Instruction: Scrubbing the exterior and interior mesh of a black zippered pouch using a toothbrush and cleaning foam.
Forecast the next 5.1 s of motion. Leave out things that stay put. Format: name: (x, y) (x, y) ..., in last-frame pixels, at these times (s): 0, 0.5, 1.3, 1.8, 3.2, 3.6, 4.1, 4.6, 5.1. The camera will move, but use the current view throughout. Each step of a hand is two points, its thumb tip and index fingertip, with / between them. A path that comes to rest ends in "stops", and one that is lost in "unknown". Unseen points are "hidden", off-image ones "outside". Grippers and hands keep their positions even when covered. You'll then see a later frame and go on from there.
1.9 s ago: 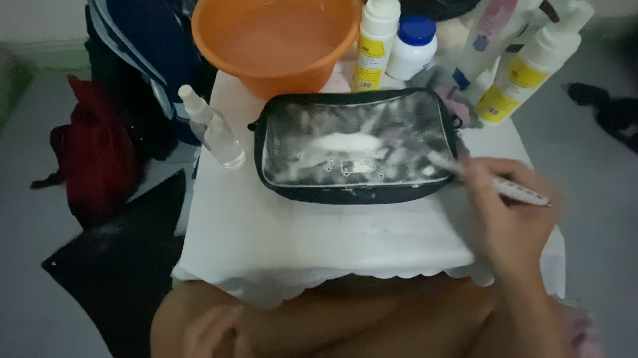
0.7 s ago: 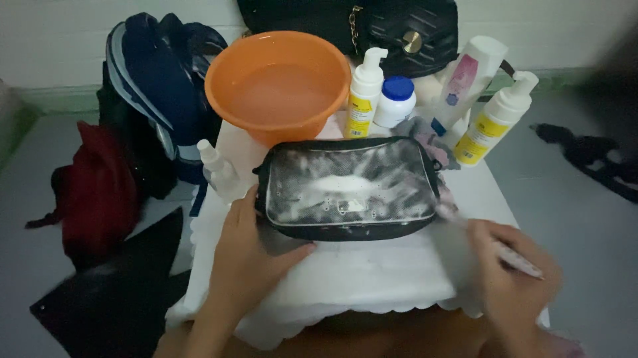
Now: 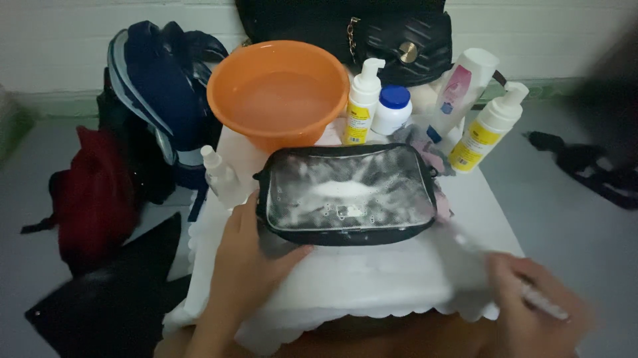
white and pink toothbrush: (491, 264) (464, 219) (483, 201) (470, 189) (392, 276) (364, 259) (331, 219) (323, 194) (314, 202)
right hand: (491, 268)/(493, 265) (472, 218)/(476, 214) (488, 196)/(489, 197) (470, 193)/(471, 190) (388, 287)/(389, 292) (358, 275)/(359, 283) (327, 230)/(327, 231) (316, 197)/(314, 200) (310, 199)/(312, 208)

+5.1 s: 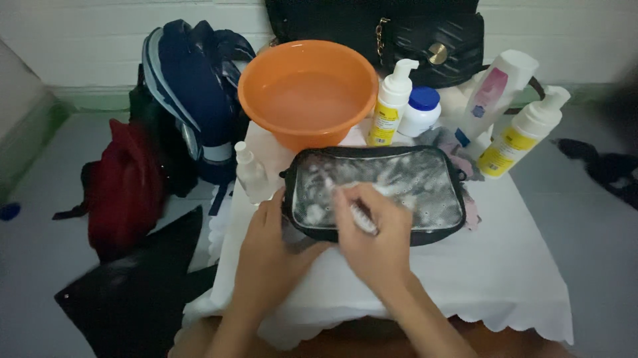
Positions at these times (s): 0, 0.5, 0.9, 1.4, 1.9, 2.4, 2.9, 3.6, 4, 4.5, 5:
white and pink toothbrush: (343, 199) (381, 224) (440, 241) (459, 262) (457, 278) (460, 286) (444, 286) (445, 277) (404, 262) (368, 241) (410, 241)
right hand: (339, 196)/(341, 205) (383, 223)/(385, 226) (432, 243)/(433, 246) (456, 268)/(457, 278) (455, 287)/(458, 291) (465, 296)/(467, 298) (448, 296)/(449, 291) (441, 292)/(440, 285) (398, 272)/(395, 266) (357, 257)/(356, 254) (407, 247)/(407, 239)

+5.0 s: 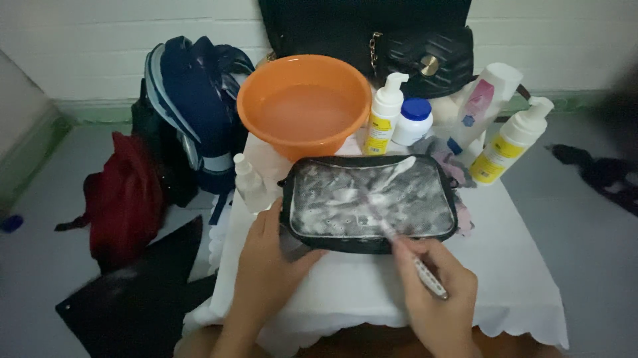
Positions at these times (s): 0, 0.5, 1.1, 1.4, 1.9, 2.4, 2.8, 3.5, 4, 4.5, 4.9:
white and pink toothbrush: (401, 247) (411, 234) (391, 214) (351, 218) (340, 213) (328, 211) (327, 254) (320, 237) (328, 266) (370, 275) (410, 289)
right hand: (398, 252)/(398, 244) (418, 236)/(414, 226) (378, 222)/(375, 216) (354, 219)/(351, 218) (340, 218)/(337, 219) (328, 212)/(322, 200) (322, 256)/(320, 237) (315, 246)/(312, 225) (326, 266)/(332, 265) (367, 295)/(363, 265) (404, 296)/(402, 273)

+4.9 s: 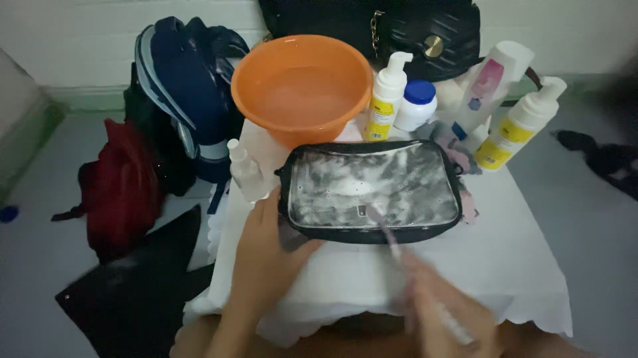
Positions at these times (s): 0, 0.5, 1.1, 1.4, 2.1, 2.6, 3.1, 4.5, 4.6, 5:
white and pink toothbrush: (413, 276) (454, 278) (478, 278) (483, 281) (458, 269) (451, 264) (486, 254) (458, 211) (459, 202) (415, 220)
right hand: (406, 283)/(405, 260) (470, 290)/(451, 270) (473, 267)/(459, 278) (483, 287)/(468, 266) (457, 287)/(442, 262) (442, 272)/(435, 256) (479, 252)/(469, 254) (446, 207)/(437, 200) (443, 204)/(443, 196) (401, 231)/(395, 210)

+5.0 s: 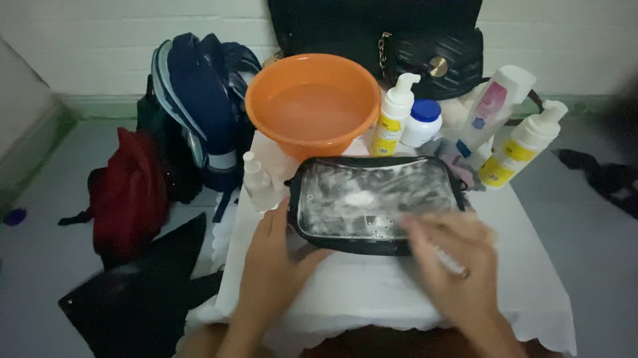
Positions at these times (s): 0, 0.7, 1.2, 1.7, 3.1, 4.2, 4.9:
white and pink toothbrush: (421, 237) (373, 226) (363, 212) (345, 210) (348, 256) (422, 289) (488, 296)
right hand: (407, 247)/(401, 226) (372, 229)/(369, 216) (355, 211)/(349, 203) (341, 211)/(336, 202) (345, 255)/(339, 240) (419, 298)/(409, 288) (492, 300)/(481, 300)

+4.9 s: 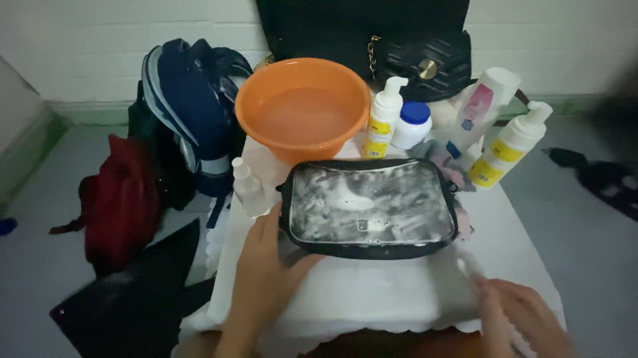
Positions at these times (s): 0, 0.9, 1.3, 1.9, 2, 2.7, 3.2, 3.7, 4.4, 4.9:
white and pink toothbrush: (480, 290) (472, 272) (440, 283) (469, 278) (438, 292) (451, 283) (457, 270) (441, 257) (458, 229) (460, 221)
right hand: (484, 295)/(474, 295) (463, 281)/(456, 275) (451, 282)/(442, 273) (466, 291)/(455, 282) (457, 299)/(444, 288) (452, 289)/(442, 276) (456, 262)/(451, 257) (453, 258)/(441, 239) (447, 230)/(443, 216) (449, 222)/(447, 217)

